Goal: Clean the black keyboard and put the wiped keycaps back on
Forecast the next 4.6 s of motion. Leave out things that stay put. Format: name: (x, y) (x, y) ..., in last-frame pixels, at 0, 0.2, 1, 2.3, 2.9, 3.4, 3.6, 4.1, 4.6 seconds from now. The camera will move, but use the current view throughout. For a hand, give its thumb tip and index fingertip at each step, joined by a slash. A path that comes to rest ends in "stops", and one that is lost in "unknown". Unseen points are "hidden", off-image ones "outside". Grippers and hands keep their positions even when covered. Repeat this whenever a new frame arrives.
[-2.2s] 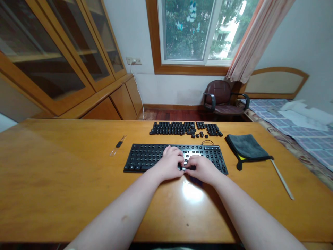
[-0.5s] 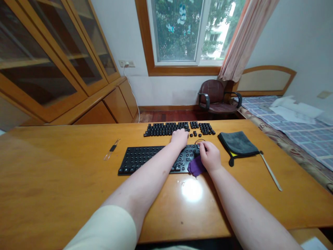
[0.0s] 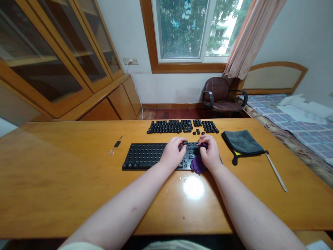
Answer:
purple cloth: (197, 163) (194, 160) (189, 165) (187, 162) (187, 163) stops
black keycap: (185, 143) (177, 152) (180, 156) (178, 154) (180, 158) (181, 160) (181, 159) stops
left hand: (184, 146)/(186, 142) (176, 156)/(178, 151) (177, 159)/(173, 162) (177, 157)/(176, 151) (182, 163)/(179, 156) (184, 166)/(181, 159) (183, 165)/(182, 157) (181, 160)/(182, 152) (180, 159)/(182, 154)
right hand: (203, 146)/(200, 142) (194, 147)/(190, 145) (186, 157)/(182, 156) (185, 158)/(186, 154) (185, 156)/(185, 155) (183, 162)/(185, 159) (183, 161)/(185, 159) (185, 156)/(186, 156) (184, 158)/(185, 157)

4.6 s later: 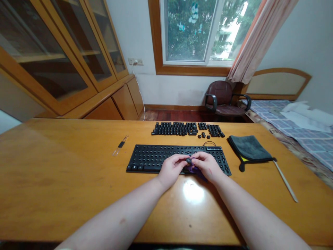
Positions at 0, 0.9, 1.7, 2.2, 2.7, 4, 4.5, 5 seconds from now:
purple cloth: (193, 169) (193, 168) (195, 168) (196, 166) (204, 169) (200, 173) stops
black keycap: (189, 161) (187, 161) (187, 161) (187, 160) (186, 160) (191, 169) stops
left hand: (186, 162)/(189, 157) (189, 166)/(186, 156) (188, 167)/(185, 161) (187, 164)/(184, 159) (185, 162)/(185, 159) (191, 175)/(190, 169) stops
right hand: (191, 161)/(192, 161) (190, 163)/(193, 161) (189, 162)/(192, 161) (194, 156)/(197, 157) (210, 151)/(207, 148) (195, 172)/(192, 169) stops

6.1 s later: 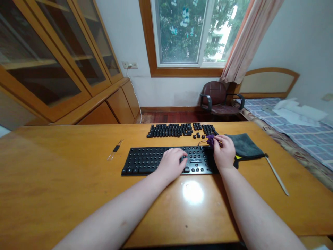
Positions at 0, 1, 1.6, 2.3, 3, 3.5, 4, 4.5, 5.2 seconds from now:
purple cloth: (211, 144) (208, 144) (194, 150) (194, 163) (193, 156) (193, 162) (192, 161) (191, 159) (191, 158)
black keycap: (195, 137) (197, 136) (190, 155) hidden hidden hidden hidden (190, 151) (191, 152)
left hand: (185, 158)/(186, 156) (196, 139)/(197, 137) (190, 159)/(191, 154) (188, 154)/(188, 150) (189, 156)/(190, 151) (189, 157)/(192, 154) (189, 157)/(192, 154) (189, 155)/(190, 149) (188, 154)/(192, 149)
right hand: (216, 140)/(214, 138) (213, 147)/(216, 144) (200, 148)/(198, 145) (195, 155)/(194, 156) (193, 152)/(193, 151) (190, 156)/(191, 158) (192, 154)/(192, 157) (194, 153)/(192, 156) (193, 155)/(192, 152)

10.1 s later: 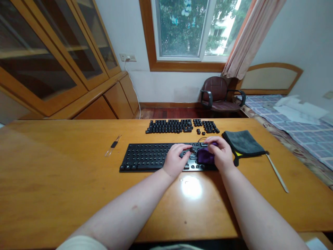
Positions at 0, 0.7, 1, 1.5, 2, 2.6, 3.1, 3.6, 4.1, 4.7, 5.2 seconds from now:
purple cloth: (206, 155) (224, 151) (239, 150) (227, 162) stops
black keyboard: (172, 157) (172, 157) (172, 157) (168, 153) stops
black keycap: (191, 149) (190, 154) (190, 156) (189, 159) (187, 160) (187, 160) (187, 161) (187, 160) (188, 161) hidden hidden
left hand: (189, 152)/(192, 148) (198, 174)/(195, 164) (194, 170)/(191, 165) (189, 167)/(187, 160) (188, 166)/(185, 159) (189, 167)/(184, 160) (186, 164)/(185, 161) (185, 164)/(186, 162) (187, 164)/(185, 161) (190, 155)/(187, 158) (188, 154)/(186, 158)
right hand: (208, 145)/(208, 143) (247, 132)/(254, 131) (265, 133)/(275, 129) (195, 159)/(192, 154) (190, 162)/(186, 158) (189, 163)/(185, 159) (190, 163)/(187, 160) (190, 163)/(188, 161) (192, 162)/(188, 160) (209, 134)/(208, 133) (198, 130)/(202, 132)

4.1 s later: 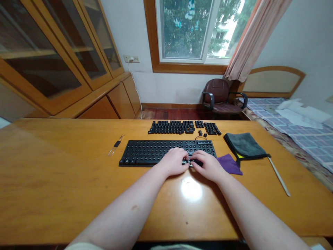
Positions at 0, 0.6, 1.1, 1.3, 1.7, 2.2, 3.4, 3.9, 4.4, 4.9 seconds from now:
purple cloth: (229, 164) (229, 164) (229, 164) (229, 164) (229, 164) (229, 164) (195, 162) stops
black keycap: (201, 134) (201, 134) (200, 132) (200, 133) (203, 132) (195, 154) hidden hidden hidden hidden
left hand: (188, 165)/(187, 162) (192, 157)/(188, 159) (190, 155)/(187, 159) (190, 155)/(187, 159) (190, 155)/(188, 157) (192, 158)/(196, 153) (195, 158)/(193, 152) (192, 157)/(195, 155) stops
right hand: (193, 163)/(190, 161) (211, 136)/(210, 135) (199, 131)/(204, 133) (199, 132)/(204, 134) (202, 132)/(204, 133) (195, 154)/(195, 154) (198, 153)/(196, 153) (195, 158)/(194, 153) (195, 157)/(194, 155) (197, 155)/(195, 153)

